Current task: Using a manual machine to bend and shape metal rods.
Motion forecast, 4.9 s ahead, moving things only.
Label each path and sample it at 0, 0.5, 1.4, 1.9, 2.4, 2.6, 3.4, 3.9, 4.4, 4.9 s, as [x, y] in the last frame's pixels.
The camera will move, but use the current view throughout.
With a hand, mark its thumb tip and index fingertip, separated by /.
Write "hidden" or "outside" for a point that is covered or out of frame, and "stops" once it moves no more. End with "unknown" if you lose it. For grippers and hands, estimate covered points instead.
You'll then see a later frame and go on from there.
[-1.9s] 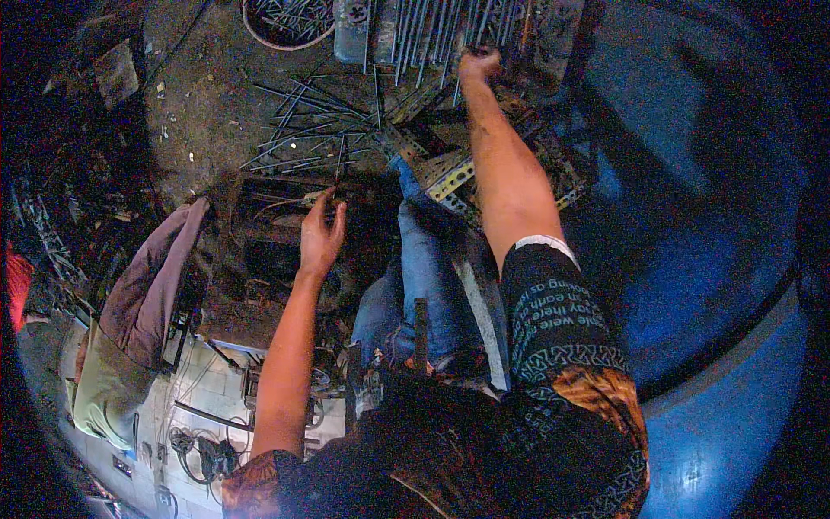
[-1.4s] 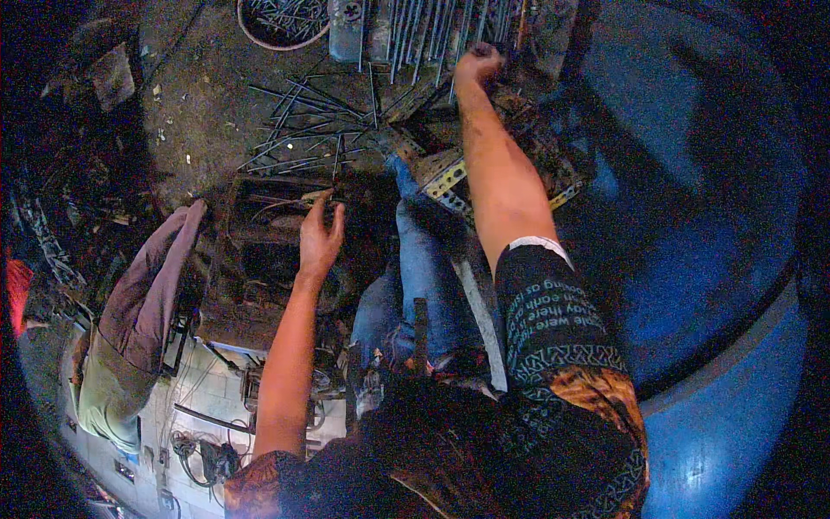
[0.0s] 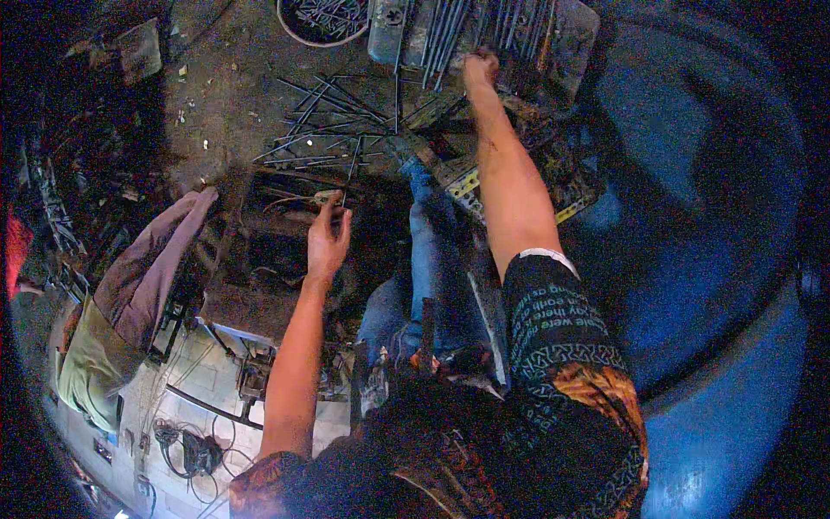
short thin metal rod: [485, 29] [410, 42] [235, 337] [259, 364] [251, 348] [250, 348] [244, 350] [249, 347] [250, 333] [249, 336]
long shiny steel handle bar: [214, 409] [214, 409] [241, 423] [212, 383] [219, 379] [224, 380] [226, 381] [235, 383] stops
left hand: [349, 212]/[339, 196] [309, 290]/[293, 277] [277, 453]/[267, 456] [262, 421]/[266, 418] [264, 421]/[272, 420] [266, 418]/[275, 417] [268, 419]/[276, 418] [297, 426]/[289, 423] stops
right hand: [475, 48]/[483, 49] [420, 117]/[412, 144] [293, 313]/[291, 293] [268, 344]/[261, 325] [254, 328]/[245, 311] [254, 326]/[242, 312] [261, 328]/[244, 339] [256, 325]/[241, 333] [257, 309]/[247, 315] [255, 315]/[248, 318]

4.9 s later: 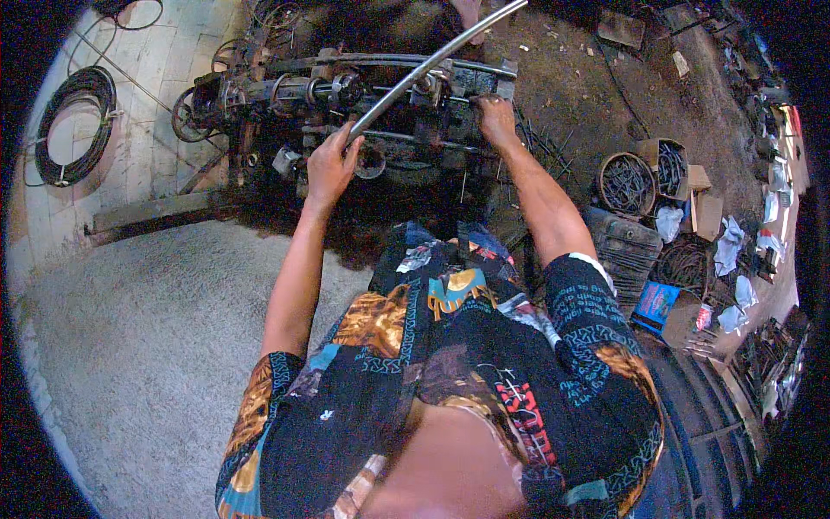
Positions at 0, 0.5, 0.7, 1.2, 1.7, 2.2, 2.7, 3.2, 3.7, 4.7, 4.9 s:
long shiny steel handle bar: [425, 67] [406, 76] [430, 73] [465, 91] [540, 92] [459, 85] [506, 74] [491, 67] [494, 53] [471, 75] [454, 81]
left hand: [360, 138]/[352, 121] [302, 152]/[284, 133] [279, 163]/[267, 151] [292, 200]/[277, 190] [285, 188]/[269, 175] [290, 194]/[277, 178] [288, 179]/[273, 163] [292, 172]/[278, 155] [284, 196]/[271, 183] [391, 114]/[378, 101] [371, 112]/[358, 107]
right hand: [482, 114]/[476, 103] [468, 27]/[466, 4] [504, 51]/[506, 33] [443, 206]/[444, 175] [501, 36]/[510, 30] [425, 133]/[444, 101] [546, 83]/[565, 84] [411, 77]/[417, 57] [522, 137]/[547, 105] [582, 61]/[582, 44] [558, 75]/[564, 64]

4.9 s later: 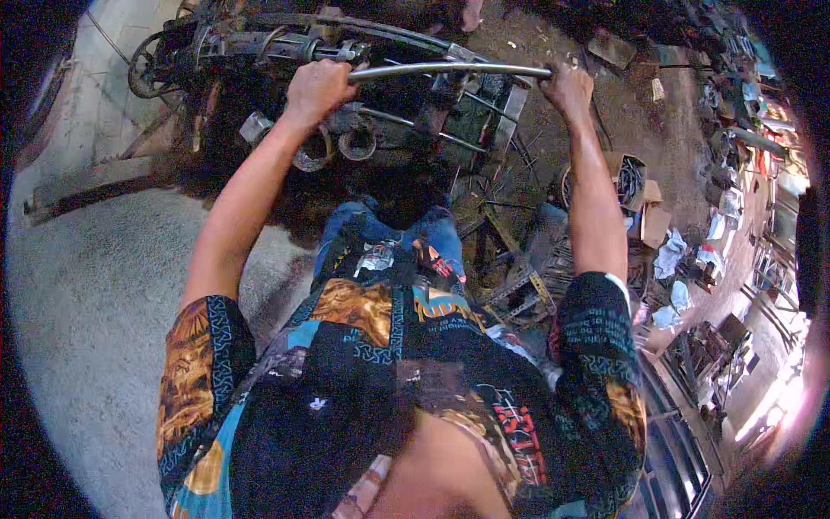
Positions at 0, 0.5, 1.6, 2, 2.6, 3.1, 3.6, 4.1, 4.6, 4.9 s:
long shiny steel handle bar: [444, 67] [437, 78] [457, 77] [496, 75] stops
pink-handled toothbrush: hidden hidden hidden hidden hidden [474, 145] [427, 180] [345, 159] [353, 162] [364, 163]
left hand: [351, 87]/[337, 80] [336, 58]/[319, 59] [375, 55]/[357, 52] [312, 112]/[295, 86] [232, 247]/[216, 238] [253, 242]/[232, 228] [281, 206]/[266, 196] [288, 216]/[276, 208] [287, 237]/[276, 233] [280, 206]/[270, 200]
right hand: [542, 77]/[550, 68] [528, 132]/[539, 118] [549, 134]/[562, 114] [484, 188]/[490, 182] [468, 162]/[485, 153] [467, 156]/[474, 156] [434, 199]/[431, 197] [364, 181]/[361, 167] [366, 188]/[367, 170] [374, 180]/[379, 177]

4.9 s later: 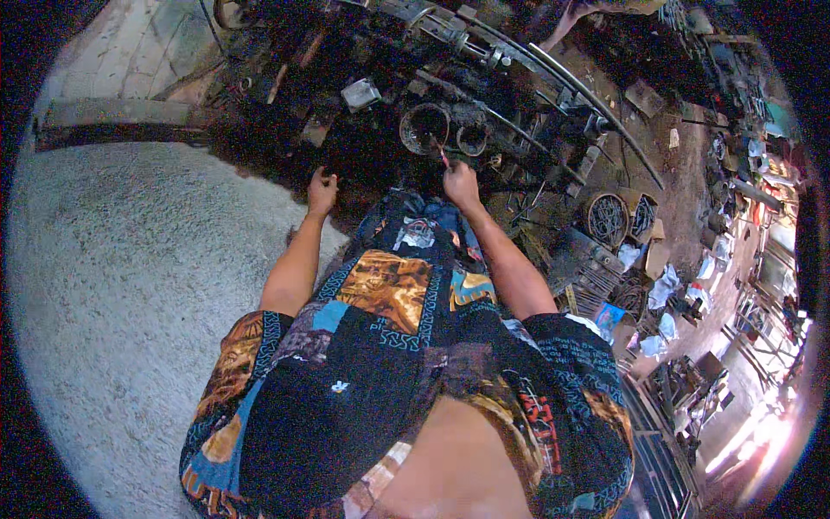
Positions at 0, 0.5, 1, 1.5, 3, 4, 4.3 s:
pink-handled toothbrush: [441, 153] [437, 159] [537, 116] [522, 116] [527, 111] [526, 129] [538, 115]
left hand: [334, 176]/[322, 168] [333, 179]/[323, 171] [321, 176]/[312, 167] [310, 170]/[301, 160] [302, 181]/[291, 168] stops
right hand: [449, 171]/[451, 170] [449, 182]/[449, 171] [533, 127]/[530, 137] [516, 134]/[513, 137] [515, 129]/[513, 130] [512, 147]/[514, 148] [522, 135]/[524, 140]

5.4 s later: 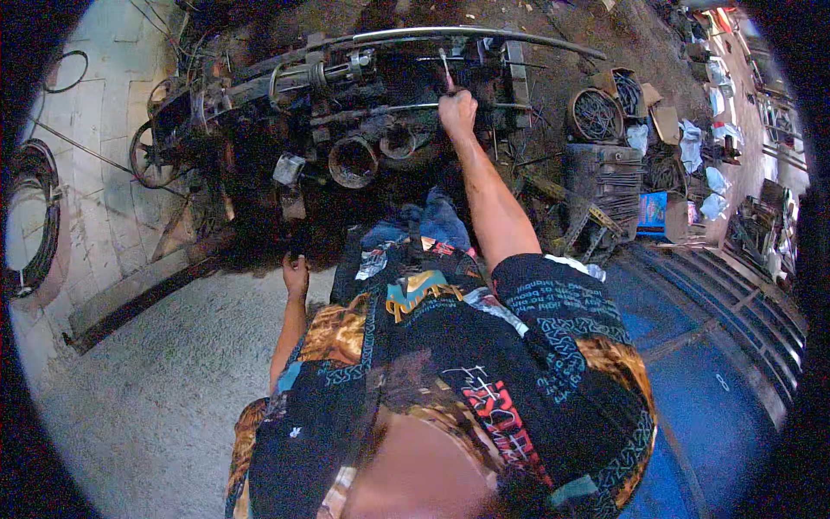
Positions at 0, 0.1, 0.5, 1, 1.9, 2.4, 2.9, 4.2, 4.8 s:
pink-handled toothbrush: [447, 74] [447, 80] [440, 98] [431, 85] [451, 76] [451, 85] [434, 82] [457, 75] [437, 85]
right hand: [447, 91]/[451, 95] [447, 99]/[449, 104] [445, 108]/[439, 115] [431, 89]/[420, 89] [452, 91]/[454, 92] [452, 104]/[456, 104] [435, 85]/[424, 89] [456, 93]/[458, 95] [435, 96]/[426, 98]

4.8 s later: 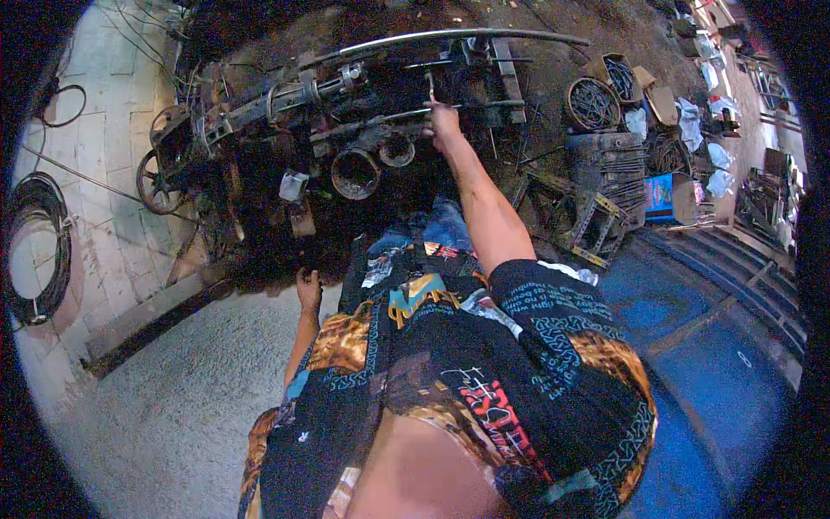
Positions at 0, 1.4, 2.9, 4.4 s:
pink-handled toothbrush: [431, 91] [472, 125] hidden hidden
left hand: [314, 268]/[302, 265] [310, 269]/[298, 265] [280, 248]/[271, 245] [145, 179]/[138, 181]
right hand: [430, 103]/[421, 105] [475, 134]/[488, 135] [463, 172]/[471, 162] [177, 162]/[185, 154]

